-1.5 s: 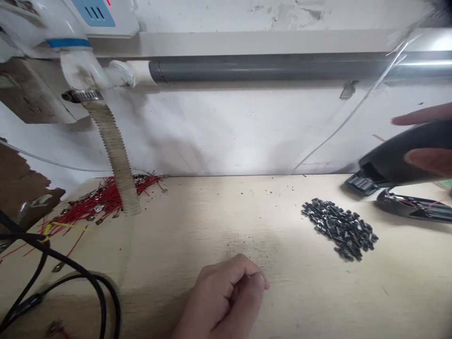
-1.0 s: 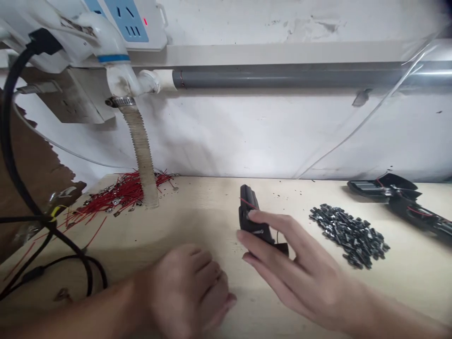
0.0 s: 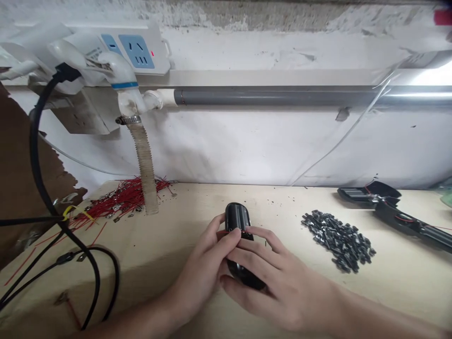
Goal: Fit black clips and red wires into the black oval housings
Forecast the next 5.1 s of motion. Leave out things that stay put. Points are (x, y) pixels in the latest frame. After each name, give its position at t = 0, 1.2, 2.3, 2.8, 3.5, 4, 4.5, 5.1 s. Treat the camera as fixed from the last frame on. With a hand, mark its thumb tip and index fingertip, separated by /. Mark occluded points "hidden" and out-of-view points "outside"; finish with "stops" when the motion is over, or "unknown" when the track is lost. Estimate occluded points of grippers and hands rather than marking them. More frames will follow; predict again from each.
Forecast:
black oval housing with red wires: (242, 245) (240, 237) (229, 250) (221, 261) (228, 258) stops
pile of small black clips: (339, 239) (339, 239) (339, 239) (339, 239) (339, 239) (333, 236) (316, 233) (309, 229)
left hand: (241, 225)/(238, 216) (221, 207)/(237, 227) (237, 231)/(230, 225) (232, 241)/(225, 237) (240, 240)/(231, 237) stops
right hand: (236, 282)/(223, 279) (244, 253)/(242, 211) (250, 262)/(236, 224) (253, 265)/(234, 231) (347, 252)/(336, 203) (339, 270)/(328, 207) (322, 267)/(301, 209) (294, 217)/(278, 194)

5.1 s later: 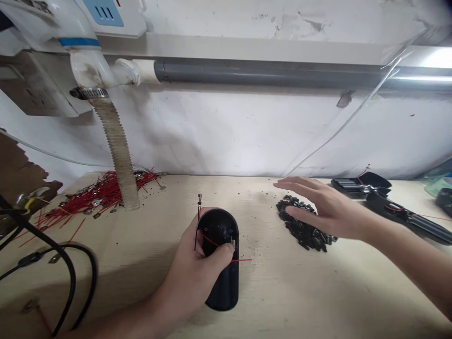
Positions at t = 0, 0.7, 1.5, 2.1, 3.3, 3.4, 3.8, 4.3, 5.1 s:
black oval housing with red wires: (220, 258) (220, 258) (211, 242) (216, 245) stops
small black clip: hidden (276, 205) (236, 223) (233, 231) (236, 233) stops
left hand: (230, 238)/(225, 229) (231, 240)/(224, 228) (220, 224)/(212, 221) (225, 226)/(219, 223) (231, 231)/(222, 223) (230, 230)/(223, 222) (231, 231)/(223, 221) (231, 230)/(224, 220) (230, 232)/(219, 218)
right hand: (289, 209)/(274, 186) (280, 212)/(281, 218) (237, 224)/(233, 220) (237, 237)/(231, 232) (233, 248)/(232, 237) (234, 240)/(231, 238) stops

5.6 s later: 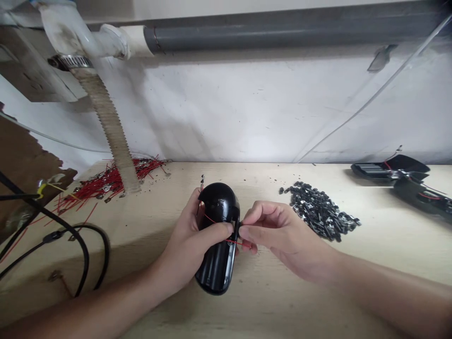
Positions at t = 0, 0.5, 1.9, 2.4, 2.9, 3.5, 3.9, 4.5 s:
black oval housing with red wires: (218, 238) (222, 255) (227, 257) (227, 256) (228, 256) (226, 255) (229, 246) (234, 241)
left hand: (236, 221)/(219, 207) (235, 230)/(234, 210) (258, 265)/(249, 220) (256, 265)/(249, 219) (255, 265)/(246, 222) (258, 257)/(246, 213) (250, 244)/(238, 207) (247, 246)/(221, 189)
right hand: (242, 238)/(249, 233) (240, 249)/(234, 190) (243, 249)/(227, 197) (242, 247)/(230, 197) (240, 249)/(229, 200) (242, 240)/(230, 194) (245, 240)/(234, 188) (243, 240)/(230, 191)

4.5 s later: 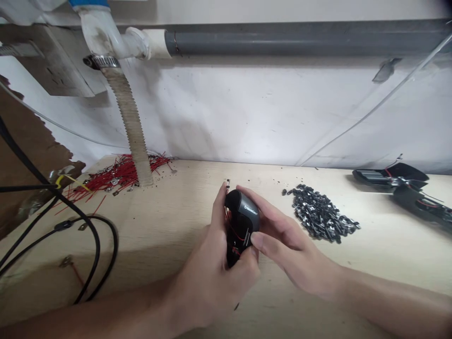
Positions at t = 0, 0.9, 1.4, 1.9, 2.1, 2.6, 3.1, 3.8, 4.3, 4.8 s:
black oval housing with red wires: (240, 235) (230, 234) (230, 237) (235, 227) (237, 220) (234, 199) (238, 199) (241, 210) (237, 203) (237, 202)
left hand: (252, 241)/(228, 187) (241, 219)/(227, 201) (243, 223)/(229, 206) (244, 217)/(235, 197) (250, 226)/(223, 183) (233, 216)/(219, 180) (229, 215)/(236, 196) (239, 223)/(242, 207) (234, 220)/(236, 197) (235, 218)/(236, 197)
right hand: (250, 234)/(238, 188) (247, 221)/(234, 193) (247, 225)/(235, 199) (247, 218)/(234, 197) (248, 217)/(239, 192) (250, 209)/(246, 182) (254, 204)/(258, 190) (254, 216)/(262, 193) (254, 210)/(266, 201) (254, 210)/(256, 210)

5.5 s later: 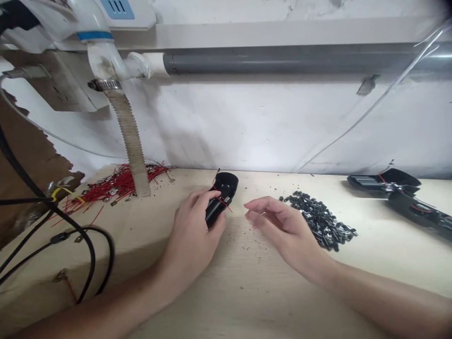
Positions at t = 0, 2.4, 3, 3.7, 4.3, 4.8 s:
black oval housing with red wires: (221, 198) (197, 184) stops
black oval housing with red wires: (424, 211) (277, 230) (233, 224) (236, 233) (222, 227) (218, 224)
left hand: (218, 209)/(219, 193) (251, 243)/(248, 202) (233, 207)/(236, 188) (245, 228)/(242, 197) (237, 208)/(226, 206) (234, 206)/(224, 205)
right hand: (248, 213)/(244, 210) (290, 195)/(298, 200) (251, 211)/(245, 198) (246, 232)/(242, 219) (285, 188)/(283, 194) (286, 197)/(282, 202)

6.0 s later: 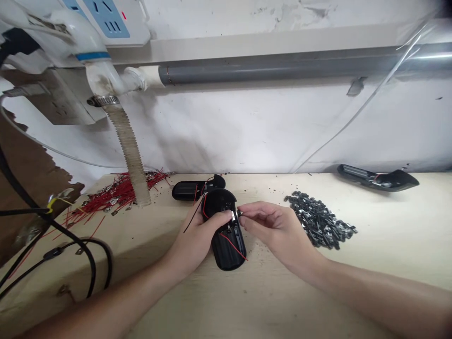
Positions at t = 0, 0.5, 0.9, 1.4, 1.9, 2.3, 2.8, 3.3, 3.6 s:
black oval housing with red wires: (225, 229) (226, 231) (227, 231) (229, 232) (228, 229) (223, 228) (221, 229) (221, 242) (223, 255)
left hand: (230, 208)/(223, 206) (233, 211)/(224, 211) (233, 211)/(225, 212) (237, 211)/(227, 208) (233, 210)/(225, 211) (233, 210)/(223, 206) (231, 212)/(220, 194) (230, 215)/(221, 201) (251, 236)/(239, 207)
right hand: (239, 218)/(236, 211) (239, 222)/(235, 216) (240, 221)/(235, 216) (240, 223)/(238, 218) (238, 221)/(236, 218) (237, 222)/(237, 219) (238, 226)/(239, 223) (239, 232)/(243, 221) (242, 249)/(227, 191)

